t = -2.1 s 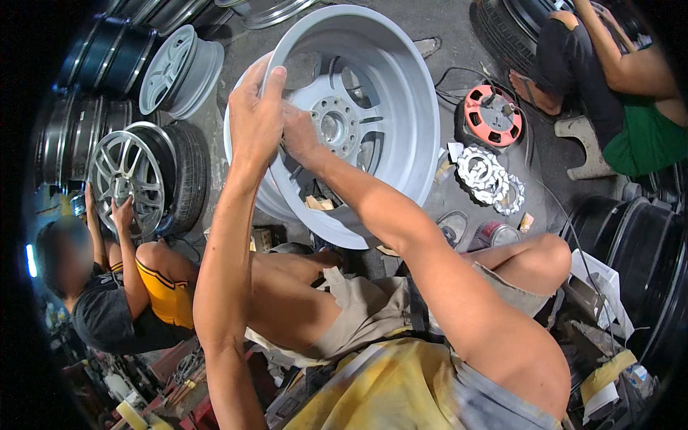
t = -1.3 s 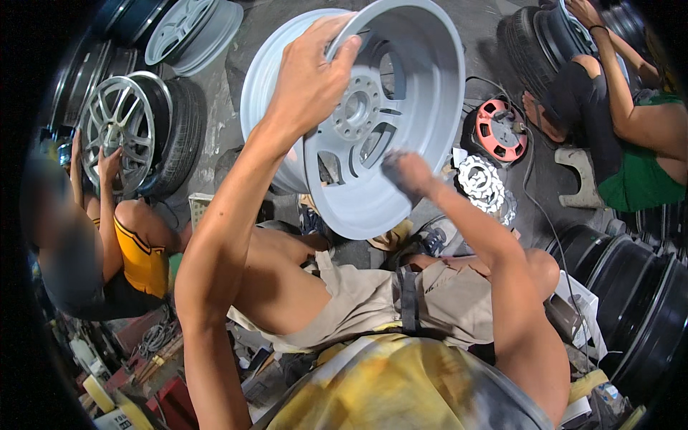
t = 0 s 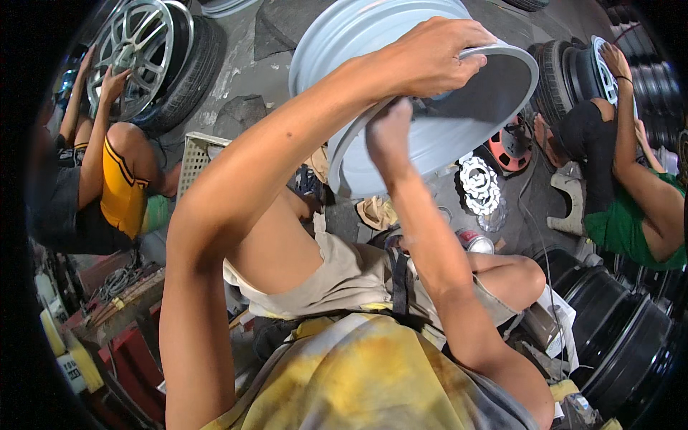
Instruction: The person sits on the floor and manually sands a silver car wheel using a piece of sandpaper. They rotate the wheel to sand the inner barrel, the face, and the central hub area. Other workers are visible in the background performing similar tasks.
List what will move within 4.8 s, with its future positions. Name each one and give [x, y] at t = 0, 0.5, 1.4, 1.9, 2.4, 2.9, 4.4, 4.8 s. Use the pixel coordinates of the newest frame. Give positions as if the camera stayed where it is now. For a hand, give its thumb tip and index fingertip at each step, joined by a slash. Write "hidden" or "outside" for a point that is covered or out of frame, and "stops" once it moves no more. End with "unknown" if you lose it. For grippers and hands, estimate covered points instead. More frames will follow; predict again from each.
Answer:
small piece of sandpaper: [354, 140] [351, 154] [349, 184] [334, 158] [347, 132] [369, 175] [351, 127] [447, 134]
left hand: [483, 59]/[491, 43] [480, 55]/[489, 40] [485, 52]/[490, 39] [478, 40]/[492, 35] [483, 49]/[493, 47] [483, 45]/[491, 45] [487, 43]/[496, 41] [492, 50]/[492, 37]
right hand: [367, 98]/[359, 96] [349, 148]/[342, 145] [351, 189]/[345, 169] [343, 175]/[337, 154] [343, 146]/[339, 136] [368, 178]/[370, 170] [350, 146]/[342, 135] [445, 148]/[436, 131]

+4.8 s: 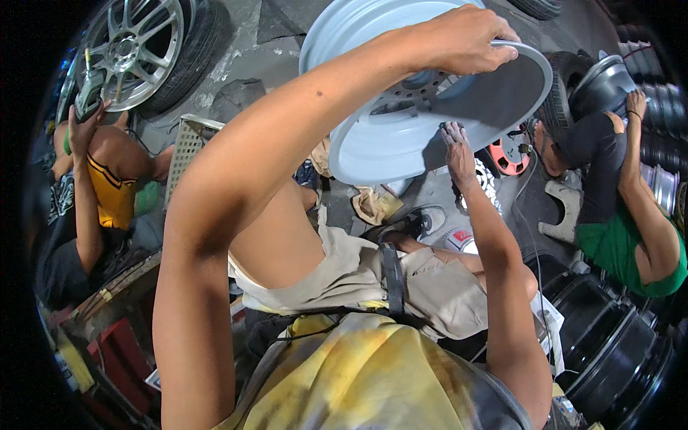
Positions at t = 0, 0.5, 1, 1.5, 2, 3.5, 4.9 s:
silver-grey car wheel: [426, 84] [438, 95] [435, 116] [434, 125] [422, 135] [422, 87] [422, 85]
small piece of sandpaper: [448, 132] [404, 208] hidden hidden hidden [383, 170] [341, 136]
left hand: [510, 58]/[510, 45] [550, 87]/[541, 71] [369, 81]/[343, 77] [340, 79]/[338, 85] [428, 8]/[387, 17] [455, 25]/[474, 15] [474, 48]/[496, 43]
right hand: [446, 146]/[437, 128] [398, 214]/[401, 187] [350, 212]/[361, 191] [351, 212]/[361, 188] [412, 202]/[406, 173] [390, 170]/[384, 155] [346, 134]/[342, 121]

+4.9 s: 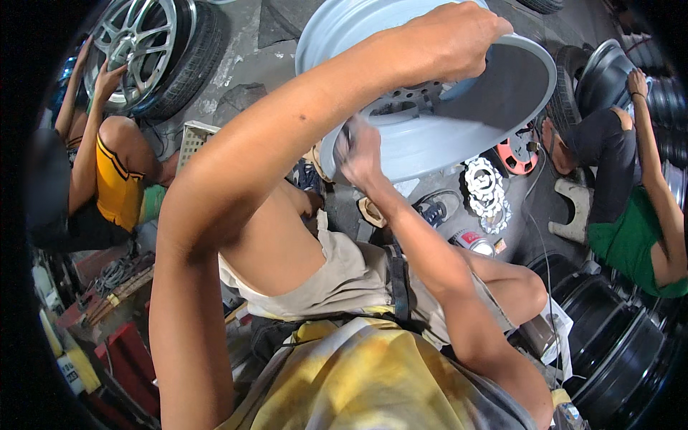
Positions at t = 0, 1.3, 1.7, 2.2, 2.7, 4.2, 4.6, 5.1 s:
small piece of sandpaper: [345, 138] [347, 122] [380, 130] [414, 119] [419, 115] [366, 132] [359, 118] [368, 123]
right hand: [350, 136]/[345, 123] [348, 125]/[343, 116] [385, 135]/[385, 133] [399, 133]/[395, 127] [413, 129]/[409, 125] [365, 134]/[365, 132] [356, 119]/[359, 122] [361, 124]/[365, 124]

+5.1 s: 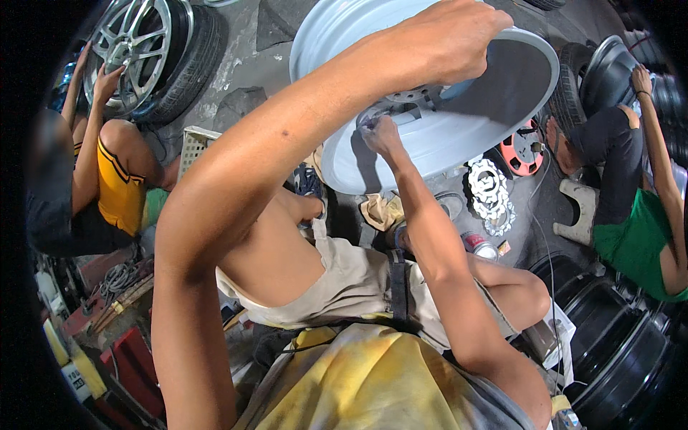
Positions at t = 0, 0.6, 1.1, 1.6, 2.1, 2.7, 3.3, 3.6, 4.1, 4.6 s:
silver-grey car wheel: [426, 88] [430, 89] [428, 89] [429, 92] [429, 93] [426, 90] [426, 90] [426, 93] [430, 100] [441, 106]
small piece of sandpaper: [368, 125] [371, 127] [390, 131] [404, 140] [384, 146] [350, 157] [422, 166] [437, 165] [460, 163] [375, 194]
left hand: [478, 37]/[497, 29] [478, 37]/[502, 30] [484, 44]/[505, 29] [478, 42]/[501, 30] [488, 42]/[509, 33] [492, 45]/[504, 32] [497, 59]/[518, 42] [501, 64]/[523, 48] [536, 70]/[535, 55] [548, 59]/[542, 27]
right hand: [360, 125]/[364, 126] [367, 130]/[367, 128] [380, 136]/[379, 134] [398, 147]/[395, 142] [379, 104]/[374, 89] [367, 157]/[359, 151] [418, 177]/[413, 156] [424, 97]/[411, 86] [456, 170]/[455, 160] [372, 206]/[378, 200]

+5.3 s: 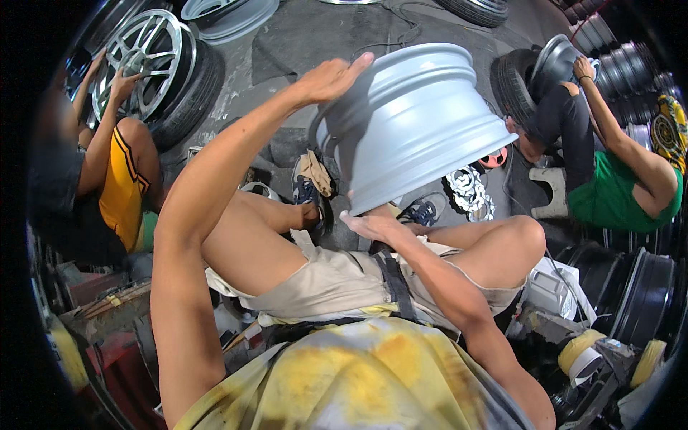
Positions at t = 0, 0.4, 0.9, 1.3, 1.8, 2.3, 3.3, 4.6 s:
silver-grey car wheel: [409, 127] [411, 137] [412, 114] [411, 91] [407, 85] stops
small piece of sandpaper: hidden hidden [407, 159] [322, 140] [355, 155] [402, 131] [363, 141] [356, 139]
left hand: [370, 60]/[351, 80] [456, 91]/[442, 67] [466, 101]/[477, 85] [433, 45]/[448, 38] [428, 34]/[446, 28] [422, 34]/[440, 27] [425, 35]/[440, 28] [427, 35]/[441, 29]
right hand: [344, 213]/[352, 196] [366, 219]/[364, 196] [412, 160]/[414, 139] [334, 155]/[329, 138] [365, 159]/[359, 139] [396, 149]/[393, 144] [355, 147]/[352, 143] [352, 139]/[356, 141]

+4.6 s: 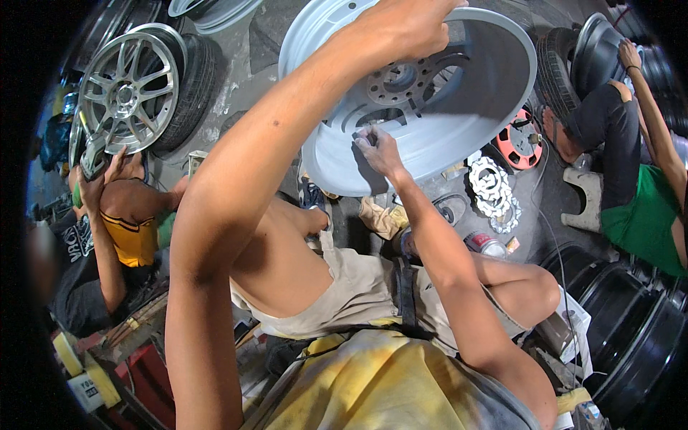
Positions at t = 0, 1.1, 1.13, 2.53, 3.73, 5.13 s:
silver-grey car wheel: [409, 91] [407, 93] [405, 95] [400, 111] [402, 109] [410, 101]
small piece of sandpaper: [364, 137] [362, 135] [361, 132] [354, 161] [356, 140] [402, 112]
left hand: [437, 21]/[458, 10] [433, 21]/[461, 13] [433, 22]/[461, 14] [416, 37]/[433, 12] [409, 31]/outside [397, 22]/outside
right hand: [360, 137]/[365, 139] [355, 141]/[356, 134] [355, 137]/[357, 129] [352, 152]/[352, 161] [367, 128]/[364, 130] [399, 117]/[401, 116]

